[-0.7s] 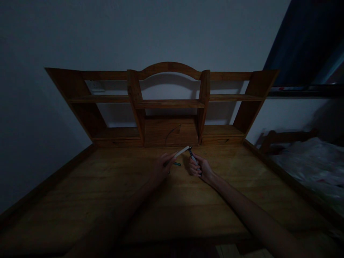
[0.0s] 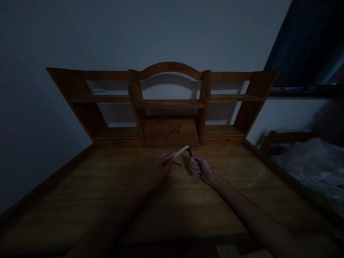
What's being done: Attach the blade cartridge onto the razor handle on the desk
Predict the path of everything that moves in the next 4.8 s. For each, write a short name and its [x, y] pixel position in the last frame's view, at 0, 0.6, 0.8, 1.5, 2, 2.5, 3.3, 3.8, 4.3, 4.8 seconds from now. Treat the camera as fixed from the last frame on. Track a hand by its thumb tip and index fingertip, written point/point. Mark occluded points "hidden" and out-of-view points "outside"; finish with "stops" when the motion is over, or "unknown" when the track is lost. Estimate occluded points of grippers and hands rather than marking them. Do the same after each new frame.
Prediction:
right hand: [192, 155]/[195, 164] [191, 154]/[192, 164] [190, 156]/[189, 164] [189, 157]/[187, 160] [189, 156]/[189, 157] [190, 155]/[189, 157] [190, 157]/[189, 159] stops

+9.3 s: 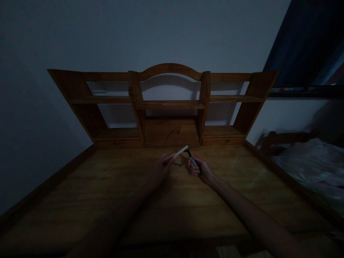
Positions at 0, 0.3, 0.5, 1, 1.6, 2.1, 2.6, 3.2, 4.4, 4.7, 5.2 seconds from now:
white toothbrush: [177, 154] [178, 154] [180, 156] [179, 154] [179, 154] [179, 154] [178, 154] [179, 155] [173, 156] [177, 158] [190, 177]
black and silver razor handle: [193, 161] [193, 160] [193, 163] [193, 161] [192, 163] [193, 161] [193, 161] [194, 163] [201, 154] stops
left hand: [175, 159]/[177, 155] [175, 159]/[176, 154] [176, 161]/[178, 156] [175, 159]/[177, 156] [176, 160]/[178, 156] [175, 159]/[177, 156] [175, 158]/[176, 156] [176, 160]/[179, 158] [173, 160]/[174, 154] [177, 162]/[180, 156] [188, 180]/[193, 175]
right hand: [192, 156]/[190, 165] [191, 156]/[192, 164] [190, 157]/[192, 165] [191, 156]/[194, 165] [190, 157]/[192, 166] [191, 156]/[193, 166] [191, 156]/[193, 165] [191, 156]/[193, 165] [201, 149]/[199, 157] [202, 150]/[200, 158] [199, 152]/[199, 158]

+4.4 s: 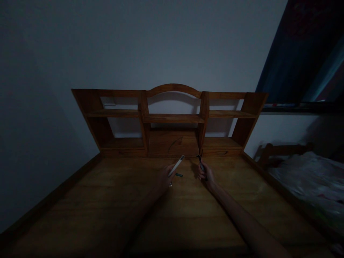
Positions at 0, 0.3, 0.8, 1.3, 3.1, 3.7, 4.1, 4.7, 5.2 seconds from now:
white toothbrush: [175, 167] [179, 169] [191, 188] [188, 190] stops
black and silver razor handle: [202, 166] [202, 166] [201, 167] [200, 165] [201, 166] [201, 166] [198, 168] [195, 170] [193, 171]
dark blade cartridge: hidden hidden [166, 180] hidden [168, 180] [177, 171] [182, 167] stops
left hand: [175, 170]/[176, 165] [178, 173]/[181, 166] [189, 191]/[193, 186] [177, 174]/[178, 168] [171, 178]/[168, 176] unknown
right hand: [201, 161]/[200, 168] [202, 161]/[200, 169] [200, 163]/[199, 169] [198, 162]/[196, 165] [198, 163]/[197, 165] [199, 163]/[197, 164] [195, 166]/[193, 165] unknown

